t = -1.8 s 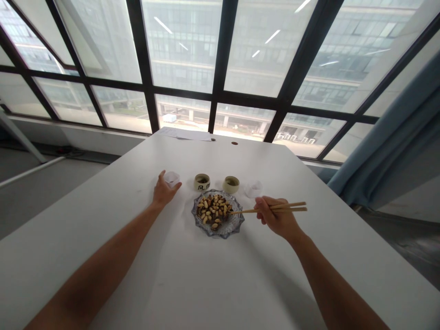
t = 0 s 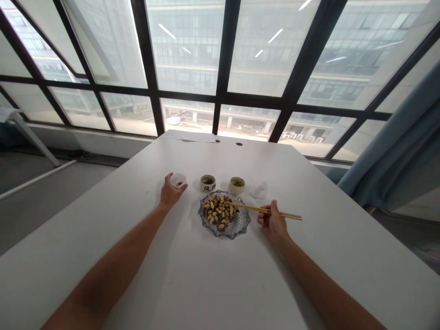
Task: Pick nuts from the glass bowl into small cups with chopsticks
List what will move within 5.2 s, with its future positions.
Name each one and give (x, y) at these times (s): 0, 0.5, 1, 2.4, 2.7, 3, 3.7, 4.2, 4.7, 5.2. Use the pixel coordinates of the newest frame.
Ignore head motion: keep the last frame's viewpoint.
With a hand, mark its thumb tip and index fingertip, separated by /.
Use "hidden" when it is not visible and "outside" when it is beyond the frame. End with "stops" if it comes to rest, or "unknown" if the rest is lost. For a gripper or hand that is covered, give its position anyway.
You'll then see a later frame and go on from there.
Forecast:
pair of wooden chopsticks: (267, 211) (267, 208) (278, 208) (265, 197) (269, 204) (259, 208) (255, 211) (266, 205) (266, 210) (267, 210)
left hand: (185, 184)/(173, 173) (201, 185)/(196, 172) unknown
right hand: (274, 196)/(265, 208) (278, 195)/(265, 206) (280, 195)/(264, 204) (264, 186)/(257, 198) (261, 193)/(255, 206) (249, 200)/(248, 214) (240, 207)/(249, 218) (274, 190)/(263, 203) (273, 198)/(262, 207) (268, 196)/(261, 207)

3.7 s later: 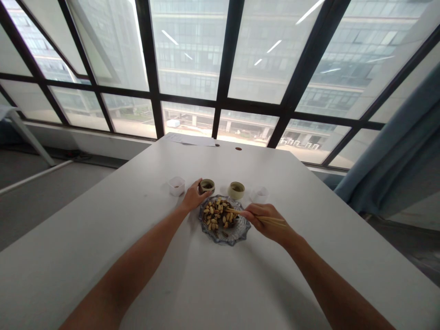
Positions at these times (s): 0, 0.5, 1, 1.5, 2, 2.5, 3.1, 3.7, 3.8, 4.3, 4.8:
pair of wooden chopsticks: (256, 217) (266, 211) (266, 216) (267, 216) (267, 216) (267, 216) (272, 215) (269, 208) (259, 199) (258, 210) (269, 206)
left hand: (211, 192)/(204, 179) (202, 183)/(202, 171) (182, 188)/(171, 174) (180, 189)/(171, 177) (179, 191)/(176, 177) (179, 188)/(168, 177) (208, 192)/(201, 177) stops
right hand: (241, 213)/(250, 224) (275, 196)/(263, 209) (273, 204)/(262, 213) (269, 202)/(262, 213) (271, 201)/(263, 213) (273, 202)/(264, 213) (280, 203)/(268, 212) (280, 197)/(264, 203) (265, 189)/(251, 196) (251, 194)/(248, 211) (259, 195)/(255, 207)

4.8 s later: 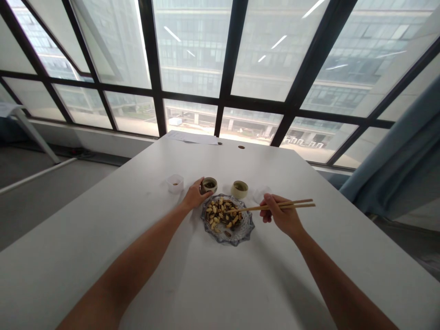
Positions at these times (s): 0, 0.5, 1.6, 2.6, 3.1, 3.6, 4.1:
pair of wooden chopsticks: (274, 206) (275, 210) (274, 209) (263, 215) (264, 214) (263, 214) (277, 211)
left hand: (212, 192)/(205, 177) (211, 191)/(204, 177) (190, 186)/(189, 173) (180, 187)/(175, 172) (179, 182)/(167, 172) (185, 185)/(175, 170) (211, 194)/(206, 179)
right hand: (263, 195)/(259, 207) (261, 199)/(258, 211) (281, 197)/(271, 208) (272, 202)/(264, 212) (272, 202)/(264, 212) (272, 201)/(263, 213) (284, 201)/(270, 209)

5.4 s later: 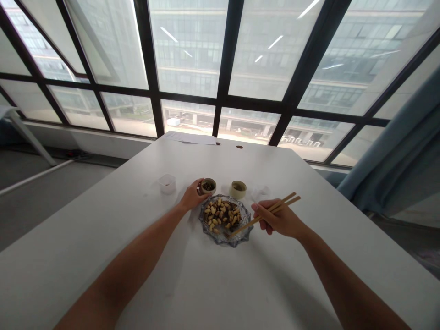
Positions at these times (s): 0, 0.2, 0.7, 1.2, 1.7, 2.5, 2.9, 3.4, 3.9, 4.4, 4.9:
pair of wooden chopsticks: (265, 214) (262, 210) (266, 206) (257, 215) (263, 209) (257, 211) (264, 210) (260, 213) (263, 215) stops
left hand: (211, 194)/(205, 179) (210, 194)/(205, 179) (211, 194)/(206, 180) (211, 194)/(206, 181) (211, 194)/(206, 181) (211, 194)/(206, 181) (210, 193)/(204, 180) (202, 198)/(197, 187) (203, 205)/(193, 209) (204, 207)/(193, 215) (204, 208)/(192, 215)
right hand: (251, 205)/(257, 221) (249, 202)/(253, 217) (253, 198)/(253, 211) (246, 206)/(249, 221) (253, 198)/(250, 210) (250, 201)/(247, 213) (265, 195)/(256, 208) (269, 199)/(261, 212) (273, 200)/(262, 213) stops

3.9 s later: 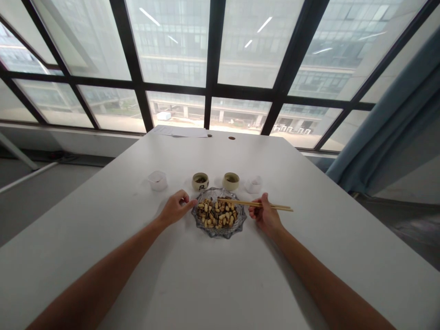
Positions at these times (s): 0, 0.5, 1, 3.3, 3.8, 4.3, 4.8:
pair of wooden chopsticks: (256, 204) (258, 204) (259, 205) hidden (260, 205) (262, 201) (249, 183)
left hand: (196, 200)/(186, 204) (197, 201)/(186, 210) (197, 202)/(185, 210) (170, 186)/(157, 171) (194, 186)/(187, 172) (203, 190)/(199, 174) (201, 191)/(199, 174)

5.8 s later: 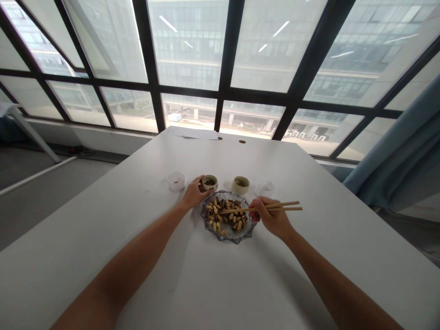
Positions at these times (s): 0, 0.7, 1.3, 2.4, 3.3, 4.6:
pair of wooden chopsticks: (262, 208) (266, 211) (267, 210) (272, 201) (266, 205) (271, 208)
left hand: (213, 191)/(207, 176) (212, 190)/(205, 175) (210, 189)/(198, 197) (202, 180)/(198, 178) (210, 186)/(204, 176) (210, 186)/(205, 176)
right hand: (254, 199)/(250, 210) (273, 196)/(267, 209) (279, 195)/(267, 207) (284, 190)/(268, 199) (256, 195)/(253, 209) (263, 197)/(258, 209)

